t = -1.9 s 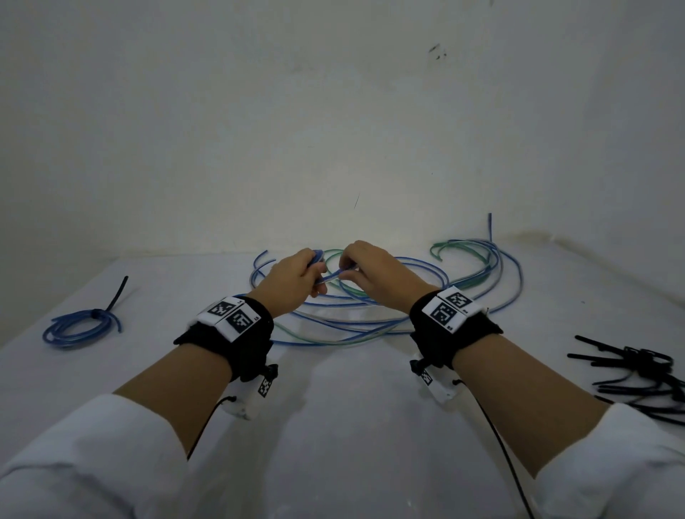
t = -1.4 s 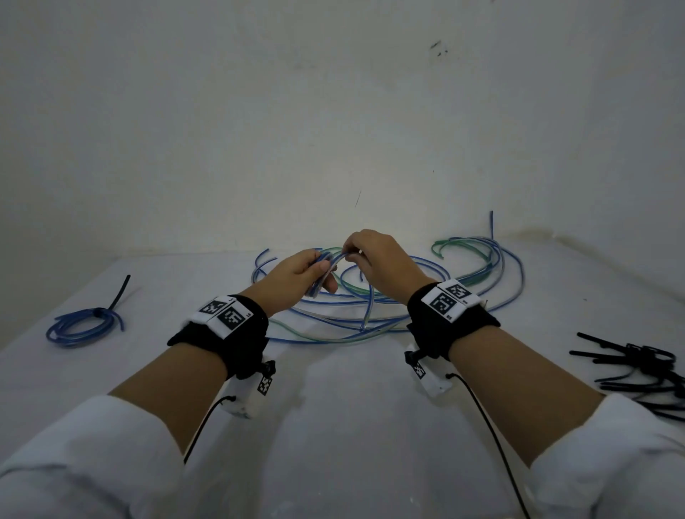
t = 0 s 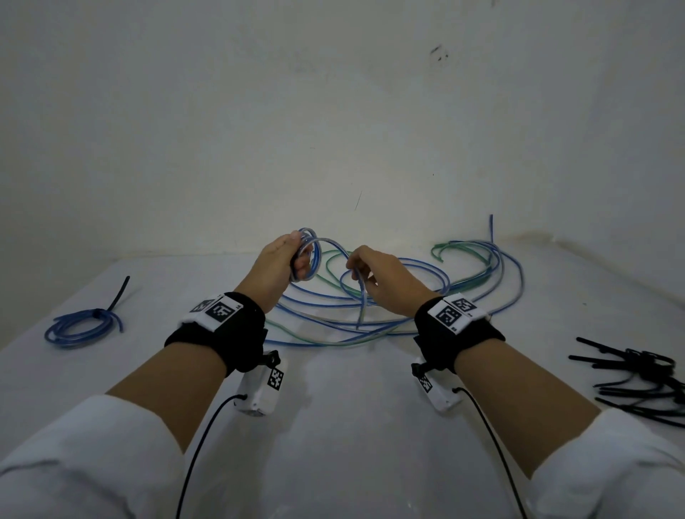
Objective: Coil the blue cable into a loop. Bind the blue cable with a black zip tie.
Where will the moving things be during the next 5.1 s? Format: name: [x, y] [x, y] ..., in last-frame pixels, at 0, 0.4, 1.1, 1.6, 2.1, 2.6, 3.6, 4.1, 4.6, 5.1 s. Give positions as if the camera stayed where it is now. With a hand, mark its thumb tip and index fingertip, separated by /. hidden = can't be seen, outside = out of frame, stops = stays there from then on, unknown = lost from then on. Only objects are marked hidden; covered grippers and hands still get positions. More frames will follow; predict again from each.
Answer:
blue cable: [310, 254] [316, 255] [333, 271] [340, 271] [356, 280] [393, 276] [562, 307] [569, 307] [547, 304] [467, 280]
black zip tie: hidden hidden hidden hidden hidden hidden hidden [670, 415] [681, 410] [521, 269]
left hand: [297, 232]/[310, 251] [308, 239]/[322, 246] [329, 249]/[336, 259] [339, 249]/[339, 266] [352, 254]/[350, 269] [379, 251]/[392, 270] [550, 279]/[557, 298] [556, 278]/[564, 299] [535, 275]/[542, 294] [455, 255]/[462, 272]
right hand: [363, 276]/[351, 269] [342, 281]/[343, 282] [342, 261]/[328, 240] [352, 257]/[348, 246] [361, 270]/[364, 256] [398, 259]/[399, 252] [664, 382]/[678, 379] [678, 415]/[682, 407] [658, 389]/[664, 390] [521, 288]/[516, 285]

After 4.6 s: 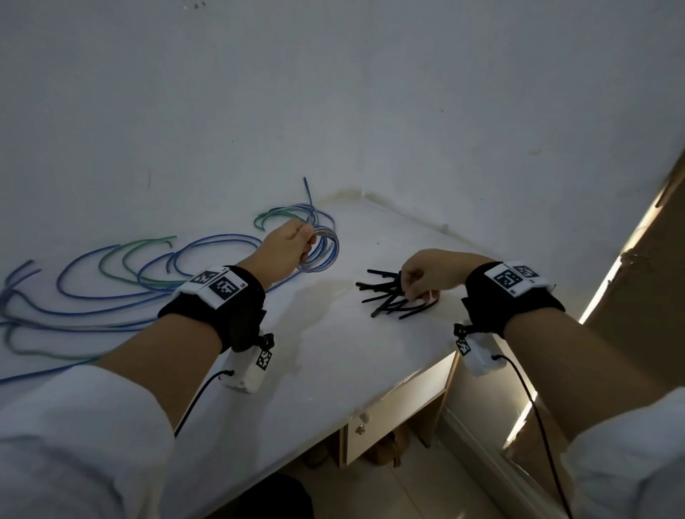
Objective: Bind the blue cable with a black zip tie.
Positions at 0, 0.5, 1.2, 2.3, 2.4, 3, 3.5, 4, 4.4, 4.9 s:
blue cable: [320, 249] [245, 243] [138, 265] [91, 267] [90, 269] [95, 281] [100, 280] [105, 291] [113, 300] [103, 313]
black zip tie: [420, 306] [284, 223] [151, 224] [100, 244] [97, 247] [99, 253] [102, 250] [121, 267] [130, 256] [121, 258]
left hand: [308, 225]/[313, 242] [231, 220]/[237, 236] [117, 237]/[122, 255] [71, 234]/[73, 238] [70, 237]/[72, 241] [80, 248]/[82, 256] [92, 253]/[86, 258] [104, 267]/[109, 269] [102, 271]/[116, 274] [89, 275]/[107, 273]
right hand: [407, 295]/[409, 295] [287, 240]/[283, 238] [147, 238]/[140, 234] [100, 236]/[97, 251] [98, 241]/[95, 253] [99, 247]/[99, 260] [112, 247]/[112, 255] [113, 248]/[115, 245] [144, 229]/[147, 229] [140, 231]/[140, 229]

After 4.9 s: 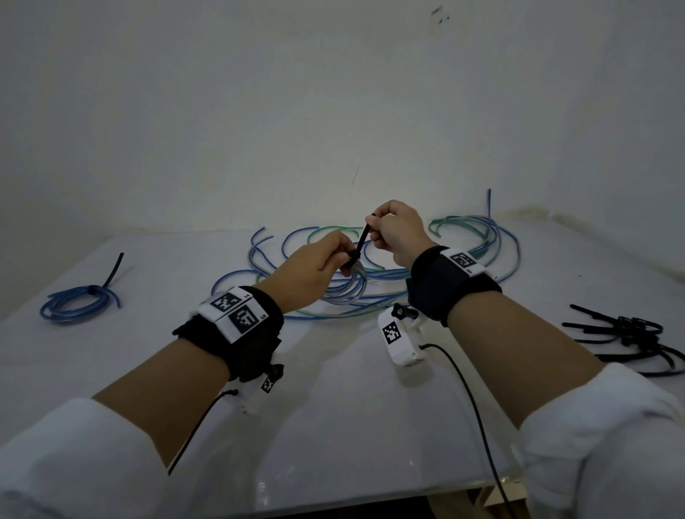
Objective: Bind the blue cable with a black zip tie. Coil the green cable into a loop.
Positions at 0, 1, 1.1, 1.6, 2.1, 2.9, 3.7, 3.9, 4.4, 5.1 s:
blue cable: [346, 285] [192, 252] [166, 256] [61, 292] [70, 309] stops
black zip tie: [361, 242] [173, 212] [149, 211] [57, 250] [73, 269] stops
green cable: [348, 314] [348, 314] [348, 314] [348, 314] [348, 314] [348, 314] [323, 235] [333, 228] [328, 246] [329, 255]
left hand: [343, 252]/[352, 252] [185, 219]/[189, 229] [154, 228]/[167, 233] [47, 289]/[46, 278] [52, 274]/[43, 263] [296, 299]/[303, 292] [276, 255]/[275, 266] [276, 235]/[291, 245] [318, 235]/[315, 230] [310, 244]/[321, 257]
right hand: [371, 222]/[376, 220] [199, 221]/[198, 237] [161, 230]/[169, 244] [75, 281]/[81, 275] [120, 271]/[120, 275] [343, 325]/[338, 315] [375, 238]/[369, 238] [385, 243]/[374, 238] [358, 260]/[340, 261] [350, 248]/[347, 252]

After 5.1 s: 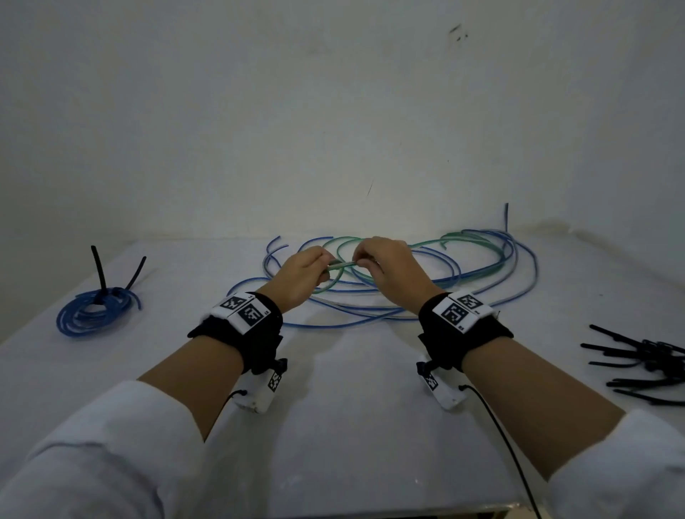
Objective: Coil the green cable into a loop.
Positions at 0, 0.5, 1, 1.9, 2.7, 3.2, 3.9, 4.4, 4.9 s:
green cable: [340, 266] [340, 275] [336, 239] [343, 260] [343, 263] [340, 270] [329, 225] [345, 258] [342, 257]
left hand: [323, 254]/[333, 267] [327, 257]/[336, 275] [308, 228]/[318, 239] [332, 249]/[332, 255] [336, 250]/[336, 257] [336, 248]/[339, 264] [310, 207]/[325, 221] [327, 237]/[328, 250] [334, 243]/[334, 252]
right hand: [362, 259]/[359, 263] [353, 265]/[355, 261] [383, 272]/[381, 264] [366, 254]/[366, 249] [354, 260]/[357, 263] [358, 254]/[359, 254] [393, 265]/[378, 261] [368, 252]/[367, 248] [356, 257]/[357, 262]

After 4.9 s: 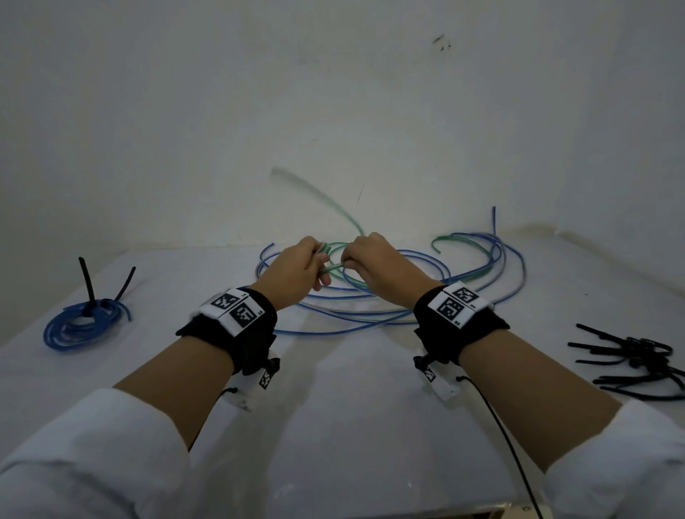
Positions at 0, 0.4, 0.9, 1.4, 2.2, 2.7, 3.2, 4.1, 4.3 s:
green cable: [334, 263] [334, 273] [325, 258] [326, 244] [327, 259] [330, 263] [347, 260] [492, 287] [526, 293]
left hand: [324, 250]/[325, 259] [329, 251]/[329, 266] [312, 236]/[315, 251] [321, 226]/[330, 234] [323, 250]/[326, 264] [322, 245]/[327, 259] [336, 240]/[344, 251] [485, 261]/[491, 275] [530, 259]/[531, 283]
right hand: [347, 263]/[348, 268] [340, 259]/[342, 255] [362, 253]/[361, 249] [350, 273]/[343, 276] [336, 257]/[338, 252] [348, 252]/[344, 246] [357, 259]/[348, 237] [505, 272]/[505, 279] [539, 280]/[531, 281]

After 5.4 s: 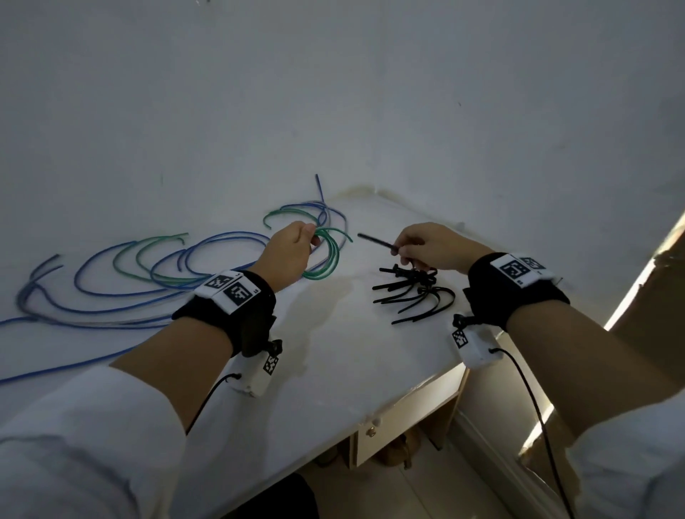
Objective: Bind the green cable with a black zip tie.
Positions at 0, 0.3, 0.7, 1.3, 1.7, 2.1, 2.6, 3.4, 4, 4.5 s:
green cable: [323, 254] [283, 252] [205, 259] [130, 279] [122, 280] [104, 280] [92, 284] [85, 290] [91, 290] [106, 309]
black zip tie: [387, 245] [327, 213] [215, 234] [140, 228] [120, 227] [119, 232] [105, 253] [95, 260] [104, 249] [129, 256]
left hand: [310, 221]/[317, 243] [267, 220]/[277, 243] [183, 225]/[187, 235] [108, 246]/[120, 260] [93, 244]/[107, 241] [75, 242]/[92, 238] [66, 245]/[75, 241] [74, 254]/[81, 254] [80, 256]/[96, 248] [94, 270]/[110, 270]
right hand: [403, 249]/[396, 254] [332, 228]/[328, 233] [217, 251]/[213, 249] [140, 238]/[134, 236] [123, 218]/[117, 234] [115, 224]/[103, 237] [105, 244]/[103, 266] [95, 247]/[97, 271] [108, 229]/[110, 231] [146, 233]/[140, 231]

